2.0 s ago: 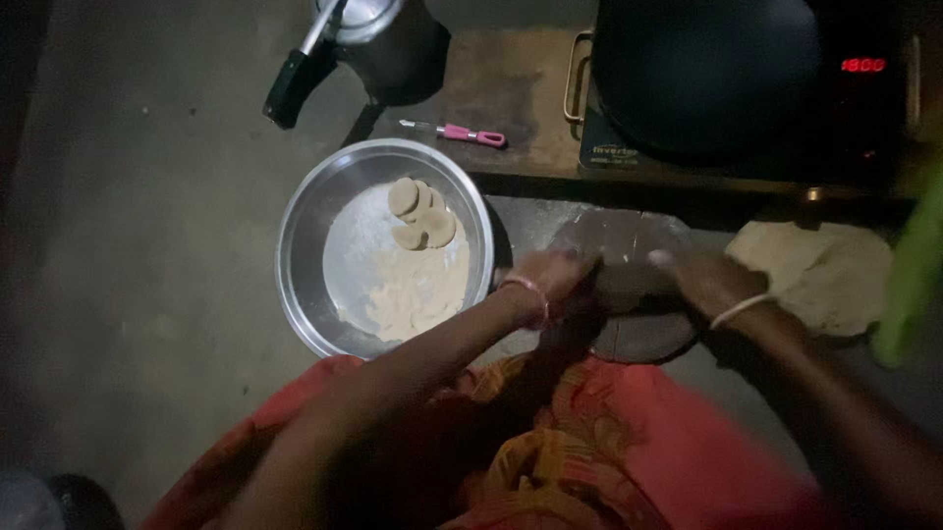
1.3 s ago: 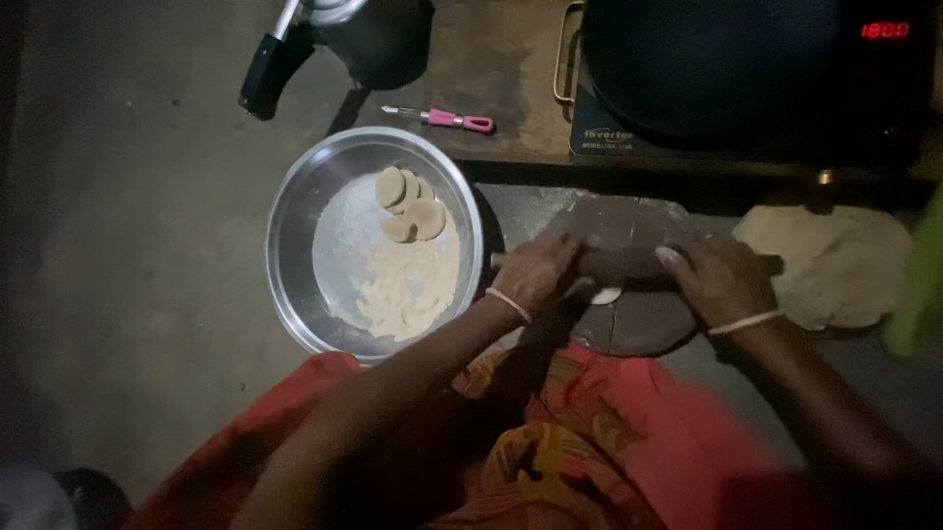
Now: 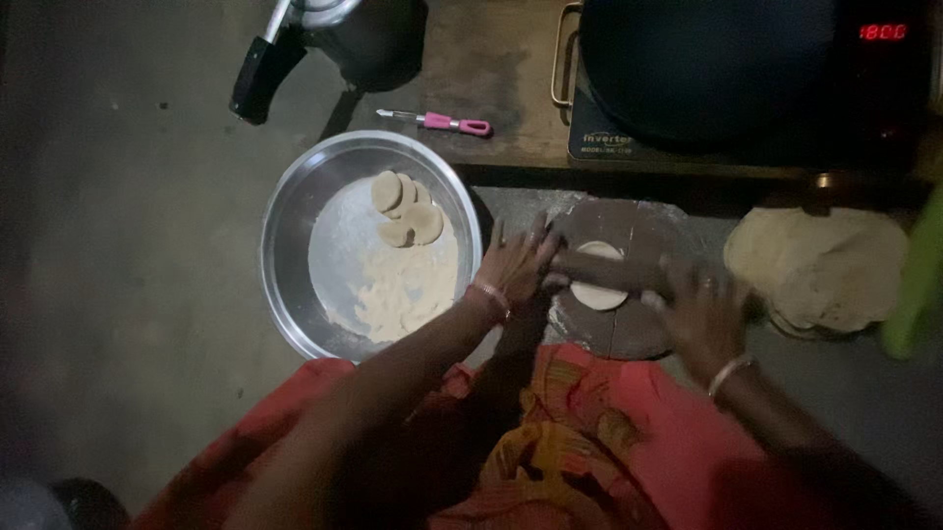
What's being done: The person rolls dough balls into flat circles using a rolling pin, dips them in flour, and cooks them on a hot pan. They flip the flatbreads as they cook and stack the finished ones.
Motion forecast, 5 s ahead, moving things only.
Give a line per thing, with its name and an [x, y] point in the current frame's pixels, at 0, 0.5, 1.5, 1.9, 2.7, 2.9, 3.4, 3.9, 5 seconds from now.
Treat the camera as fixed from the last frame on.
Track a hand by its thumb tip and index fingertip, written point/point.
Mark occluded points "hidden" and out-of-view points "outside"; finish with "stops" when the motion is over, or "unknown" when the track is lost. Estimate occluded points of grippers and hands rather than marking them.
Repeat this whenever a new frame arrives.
wooden rolling pin: [616, 274] [619, 268] [609, 283] [614, 297] [628, 249] [625, 276] [624, 316] [616, 326] [608, 303]
rolled dough flatbread: [598, 275] [598, 275] [598, 275] [598, 275] [598, 275] [598, 275] [598, 275] [615, 262] [420, 287]
left hand: [561, 277]/[554, 231] [568, 274]/[561, 220] [561, 278]/[557, 227] [558, 291]/[549, 237] [579, 260]/[554, 208] [572, 286]/[551, 236] [577, 306]/[550, 282] [601, 237]/[590, 246] [377, 294]/[381, 283]
right hand: [647, 302]/[672, 258] [650, 292]/[675, 249] [644, 311]/[670, 262] [636, 339]/[660, 289] [659, 272]/[694, 233] [655, 304]/[691, 259] [656, 340]/[679, 294] [656, 349]/[659, 303] [611, 323]/[623, 274]

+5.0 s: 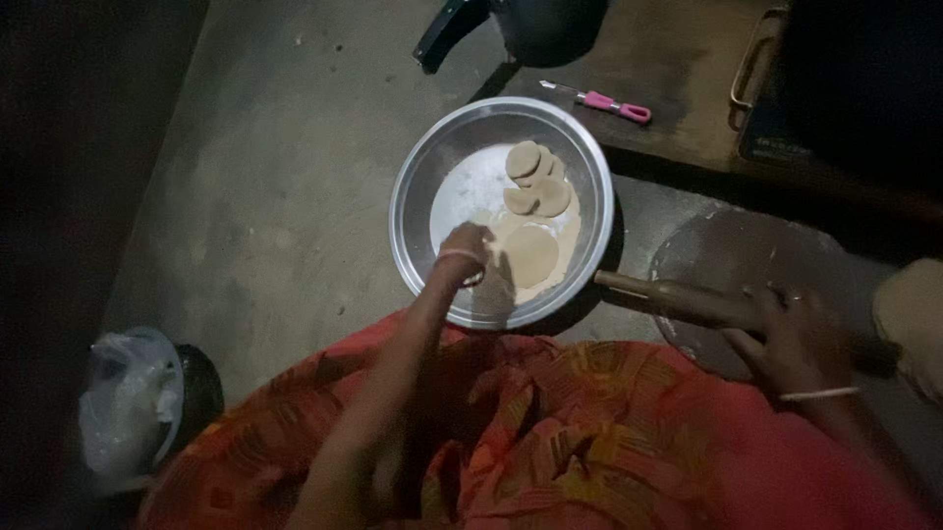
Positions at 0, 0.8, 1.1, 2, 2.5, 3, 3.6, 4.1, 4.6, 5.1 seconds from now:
wooden rolling pin: [729, 314] [728, 311] [726, 308] [733, 310] [741, 327] [729, 360] [720, 332] [719, 338] [715, 335] [721, 322]
rolled dough flatbread: [528, 253] [528, 253] [530, 254] [549, 225] [707, 275] [706, 276] [774, 274] stops
left hand: [487, 250]/[491, 240] [507, 254]/[499, 257] [514, 266]/[508, 263] [557, 205]/[555, 197] [684, 295]/[674, 287] [693, 352]/[652, 313] [655, 329]/[654, 273] [662, 320]/[661, 265] [665, 315]/[669, 253] [671, 308]/[671, 251]
right hand: [728, 334]/[756, 289] [724, 331]/[756, 286] [725, 333]/[753, 288] [737, 336]/[764, 289] [759, 353]/[767, 305] [704, 312]/[707, 294] [749, 367]/[783, 319] [746, 375]/[778, 325] [744, 375]/[775, 330] [750, 370]/[783, 327]

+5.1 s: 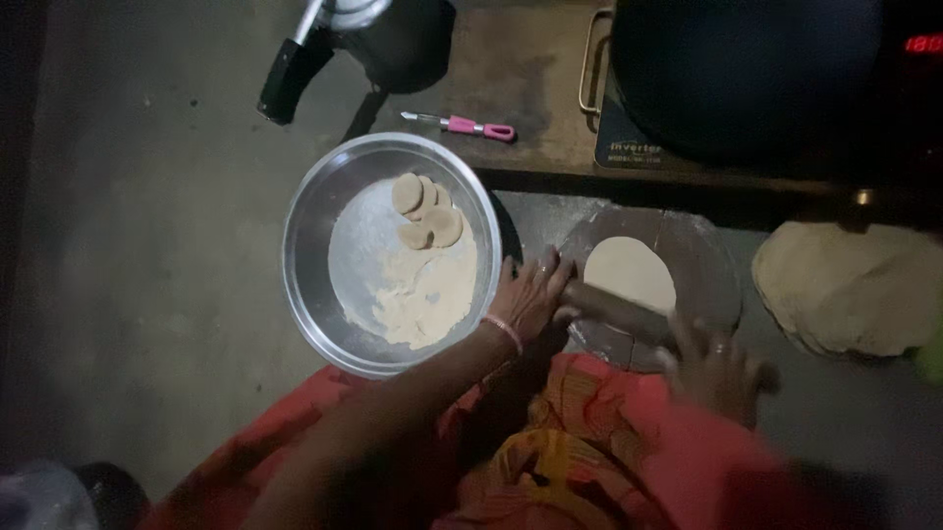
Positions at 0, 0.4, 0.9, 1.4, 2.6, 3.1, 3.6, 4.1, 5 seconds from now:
wooden rolling pin: [626, 317] [644, 250] [653, 238] [655, 233] [642, 283] [626, 240] [635, 328] [644, 281] [641, 371]
rolled dough flatbread: [629, 283] [629, 283] [629, 283] [629, 283] [629, 283] [629, 283] [629, 283] [629, 283] [624, 303]
left hand: [578, 314]/[566, 260] [598, 263]/[575, 209] [598, 252]/[582, 199] [604, 244]/[587, 193] [588, 290]/[572, 234] [573, 259]/[544, 220] [578, 337]/[564, 296] [594, 308]/[567, 255] [560, 389]/[588, 339]
right hand: [662, 355]/[679, 307] [676, 274]/[700, 229] [679, 269]/[705, 223] [693, 264]/[713, 218] [673, 325]/[700, 276] [675, 251]/[701, 204] [679, 354]/[687, 303] [681, 312]/[695, 262] [635, 267]/[644, 243]

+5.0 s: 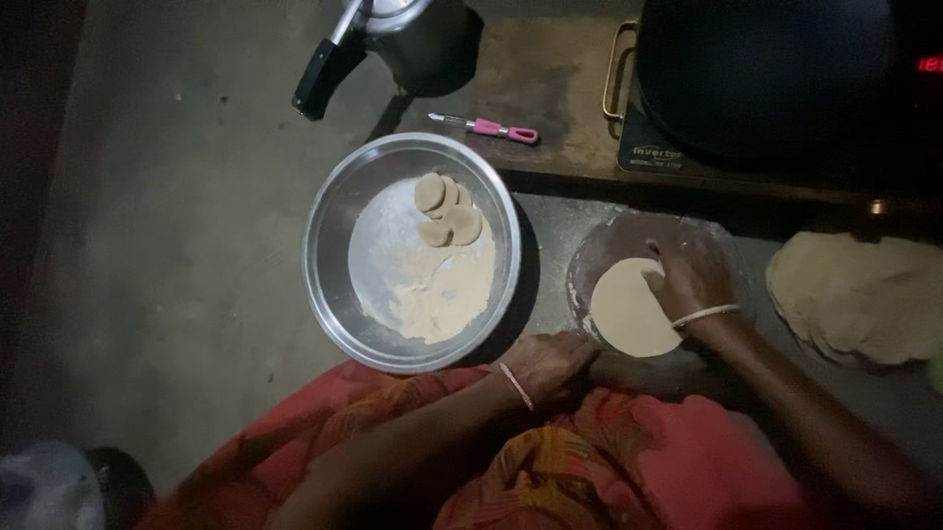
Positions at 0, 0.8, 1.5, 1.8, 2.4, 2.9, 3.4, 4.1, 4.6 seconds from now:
wooden rolling pin: [651, 374] [647, 385] [659, 246] [649, 315] [629, 379] [630, 376] [639, 372] [649, 335] [653, 304]
rolled dough flatbread: [638, 306] [628, 297] [642, 277] [642, 277] [638, 285] [637, 284] [636, 291] [696, 146] [724, 60]
left hand: [570, 389]/[600, 341] [586, 389]/[599, 355] [602, 230]/[578, 195] [593, 325]/[576, 282] [572, 384]/[601, 343] [567, 381]/[599, 334] [577, 374]/[600, 334] [586, 345]/[598, 306] [589, 306]/[617, 271]
right hand: [648, 272]/[658, 249] [643, 285]/[643, 279] [735, 213]/[735, 204] [724, 309]/[726, 300] [650, 254]/[655, 231] [643, 256]/[650, 249] [636, 269]/[643, 254] [742, 129]/[731, 119] [694, 154]/[726, 97]

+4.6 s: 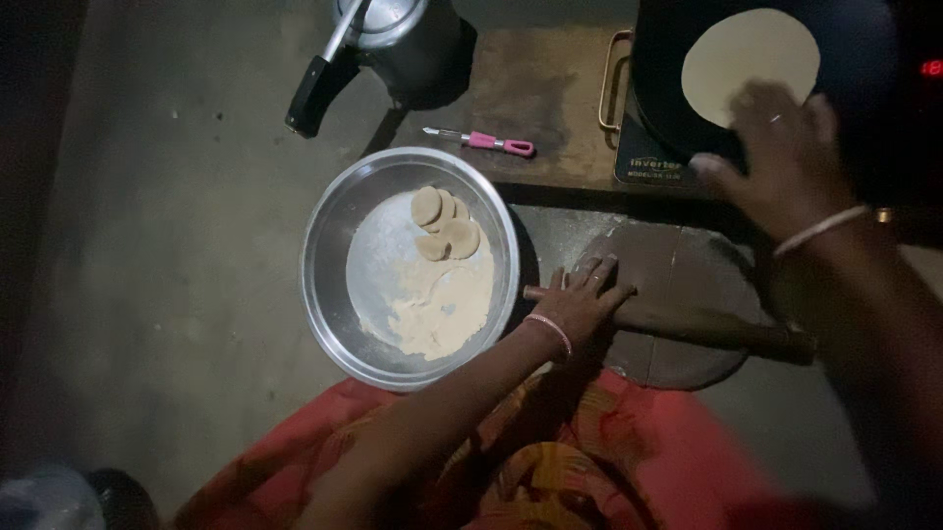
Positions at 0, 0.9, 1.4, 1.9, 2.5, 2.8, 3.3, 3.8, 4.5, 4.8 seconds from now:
wooden rolling pin: [666, 321] [658, 312] [651, 321] [653, 317] [653, 313] [655, 310] [654, 313] [658, 307] [654, 304] [641, 312]
small dough disc: [432, 247] [432, 247] [423, 250] [428, 244] [461, 297] [424, 274] [446, 308] [456, 308] [632, 271] [632, 271]
left hand: [599, 323]/[628, 288] [612, 324]/[625, 273] [452, 255]/[423, 236] [421, 236]/[427, 231] [478, 292]/[476, 299] [432, 262]/[417, 262] [475, 301]/[472, 289] [469, 313]/[460, 315] [602, 318]/[616, 277] [572, 359]/[593, 291]
right hand: [708, 170]/[741, 111] [614, 303]/[626, 268] [618, 307]/[623, 275] [619, 304]/[626, 273] [620, 301]/[626, 272] [625, 301]/[631, 271] [623, 301]/[629, 272] [630, 299]/[639, 271] [629, 318]/[642, 279] [646, 311]/[658, 304]

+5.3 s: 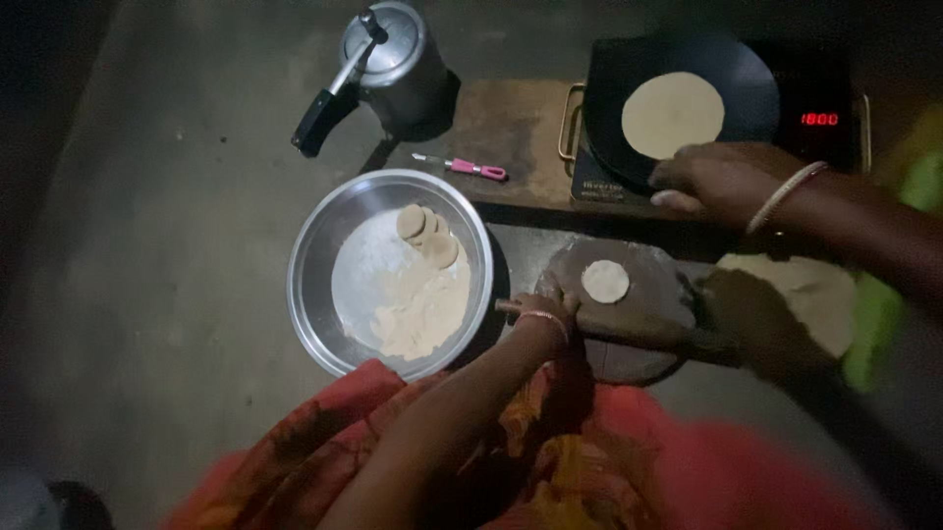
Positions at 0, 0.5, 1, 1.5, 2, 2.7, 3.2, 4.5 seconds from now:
right hand: [662, 205]/[667, 187] [674, 151]/[708, 107] [653, 156]/[678, 113] [655, 160]/[666, 148] [662, 153]/[674, 142] [670, 139]/[679, 135] [662, 154]/[669, 145] [630, 301]/[628, 277]

